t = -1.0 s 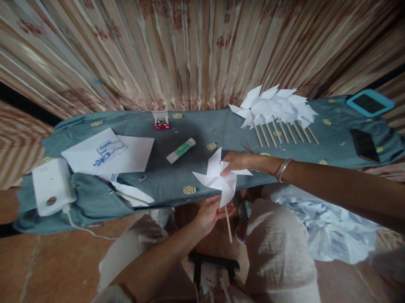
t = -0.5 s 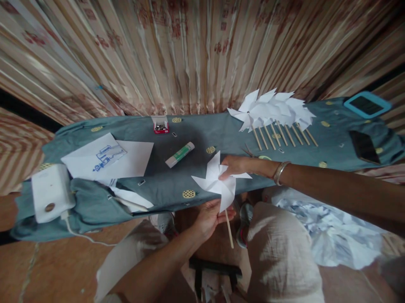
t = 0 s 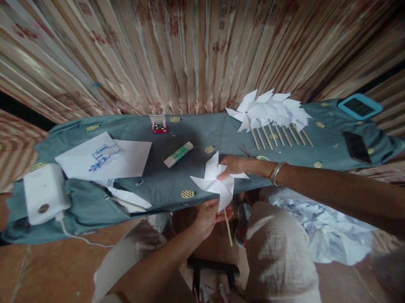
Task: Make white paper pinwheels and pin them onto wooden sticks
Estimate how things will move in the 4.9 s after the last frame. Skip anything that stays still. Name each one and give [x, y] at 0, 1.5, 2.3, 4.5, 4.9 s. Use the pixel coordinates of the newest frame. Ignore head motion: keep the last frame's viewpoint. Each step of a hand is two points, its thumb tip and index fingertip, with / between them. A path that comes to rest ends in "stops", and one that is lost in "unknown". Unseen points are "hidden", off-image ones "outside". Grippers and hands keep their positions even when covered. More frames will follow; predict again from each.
white paper pinwheel: [217, 178] [221, 171] [231, 175] [229, 178] [232, 166]
wooden stick: [228, 226] [226, 221] [237, 220] [238, 220] [236, 209]
small metal thumbtack: hidden [222, 170] hidden hidden [232, 165]
left hand: [229, 201]/[228, 204] [231, 195]/[229, 199] [242, 196]/[239, 200] [244, 196]/[241, 203] [242, 188]/[239, 193]
right hand: [218, 181]/[217, 178] [222, 162]/[220, 169] [230, 175]/[237, 170] [230, 177]/[238, 169] unknown

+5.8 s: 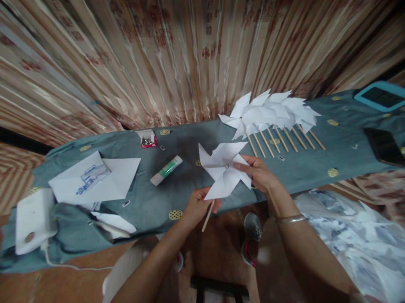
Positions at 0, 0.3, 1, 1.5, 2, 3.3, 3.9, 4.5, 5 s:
white paper pinwheel: [226, 167] [226, 167] [223, 155] [209, 161] [216, 159] [213, 170] [208, 167] stops
wooden stick: [209, 212] [205, 212] hidden hidden [197, 167] [205, 155] stops
small metal thumbtack: [227, 167] hidden hidden hidden hidden [212, 173] [209, 170] [212, 171] [213, 170]
left hand: [223, 194]/[220, 207] [219, 194]/[219, 202] [210, 176]/[211, 184] [209, 171]/[207, 176] [198, 161]/[201, 157] [214, 177]/[211, 172] [209, 172]/[207, 167] [210, 172]/[209, 171] [212, 172]/[210, 172]
right hand: [232, 166]/[229, 164] [228, 167]/[226, 163] [224, 155]/[224, 155] [212, 159]/[213, 160] [218, 159]/[218, 158] [213, 174]/[213, 169] [215, 169]/[221, 164] [215, 173]/[216, 173] [213, 171]/[216, 171]

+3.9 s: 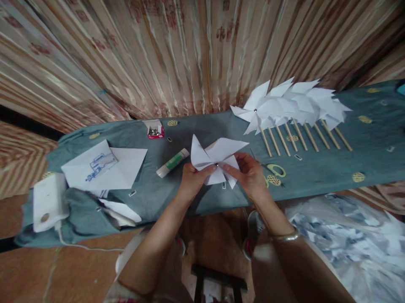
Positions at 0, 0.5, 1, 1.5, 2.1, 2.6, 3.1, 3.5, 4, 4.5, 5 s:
white paper pinwheel: [216, 162] [218, 159] [217, 162] [215, 161] [212, 163] [223, 165] [222, 166] stops
small metal thumbtack: [217, 165] [221, 167] [221, 165] hidden hidden hidden [231, 168] [226, 170] hidden hidden hidden
left hand: [218, 167]/[215, 162] [218, 167]/[217, 166] [221, 167]/[218, 167] [220, 167]/[216, 165] [213, 168]/[211, 166] [218, 167]/[219, 169] [224, 170]/[220, 168] [226, 172]/[222, 168] stops
right hand: [224, 164]/[231, 159] [224, 169]/[224, 169] [222, 167]/[225, 167] unknown

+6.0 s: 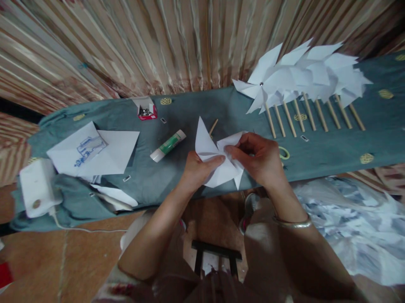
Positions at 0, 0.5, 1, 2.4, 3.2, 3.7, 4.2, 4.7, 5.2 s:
white paper pinwheel: [221, 152] [222, 153] [221, 154] [221, 156] [214, 148] [214, 148] [223, 155] [221, 157] [227, 158]
left hand: [227, 158]/[222, 155] [227, 159]/[222, 153] [227, 159]/[222, 154] [225, 157]/[221, 155] [218, 148]/[214, 146] [218, 148]/[214, 146] [225, 156]/[219, 151] [225, 156]/[218, 153] [230, 159]/[224, 157]
right hand: [226, 149]/[236, 155] [226, 145]/[236, 151] [223, 152]/[234, 158] [224, 153]/[234, 159] [227, 158]/[229, 159] [233, 157]/[232, 157] [241, 151]/[238, 156] [245, 152]/[248, 146] [255, 152]/[254, 153]

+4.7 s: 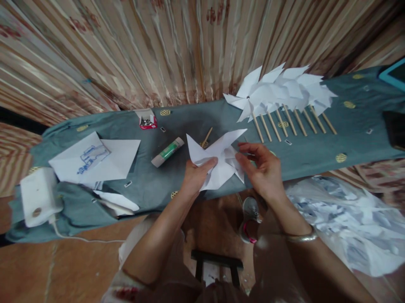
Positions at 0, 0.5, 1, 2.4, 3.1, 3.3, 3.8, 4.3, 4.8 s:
white paper pinwheel: [217, 159] [222, 160] [224, 161] [190, 147] [190, 149] [191, 149] [193, 148] [197, 151] [215, 156]
left hand: [220, 158]/[214, 156] [224, 161]/[219, 159] [225, 161]/[218, 159] [192, 148]/[186, 146] [192, 149]/[186, 148] [192, 150]/[187, 148] [194, 149]/[190, 147] [198, 152]/[195, 153] [216, 157]/[212, 158]
right hand: [237, 154]/[239, 149] [246, 154]/[245, 155] [241, 156]/[238, 157] [262, 147]/[257, 147] [230, 152]/[227, 155] [226, 156]/[224, 159] [232, 157]/[227, 157] [231, 163]/[227, 166] [223, 162]/[222, 163]

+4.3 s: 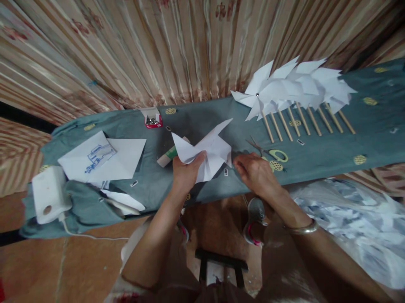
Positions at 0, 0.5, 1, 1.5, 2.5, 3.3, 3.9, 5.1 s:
white paper pinwheel: [204, 151] [223, 157] [224, 158] [225, 160] [226, 162] [227, 162] [227, 169] [230, 171]
left hand: [205, 152]/[201, 153] [224, 158]/[219, 158] [226, 159]/[222, 160] [228, 160]/[223, 162] [229, 165]/[223, 166] [232, 165]/[224, 164] [232, 169]/[223, 170] [231, 166]/[227, 166]
right hand: [239, 164]/[235, 167] [231, 163]/[230, 164] [230, 163]/[231, 164] [231, 163]/[232, 165] [232, 166]/[234, 166] [232, 164]/[240, 151] [233, 170]/[237, 168] [233, 167]/[237, 167]

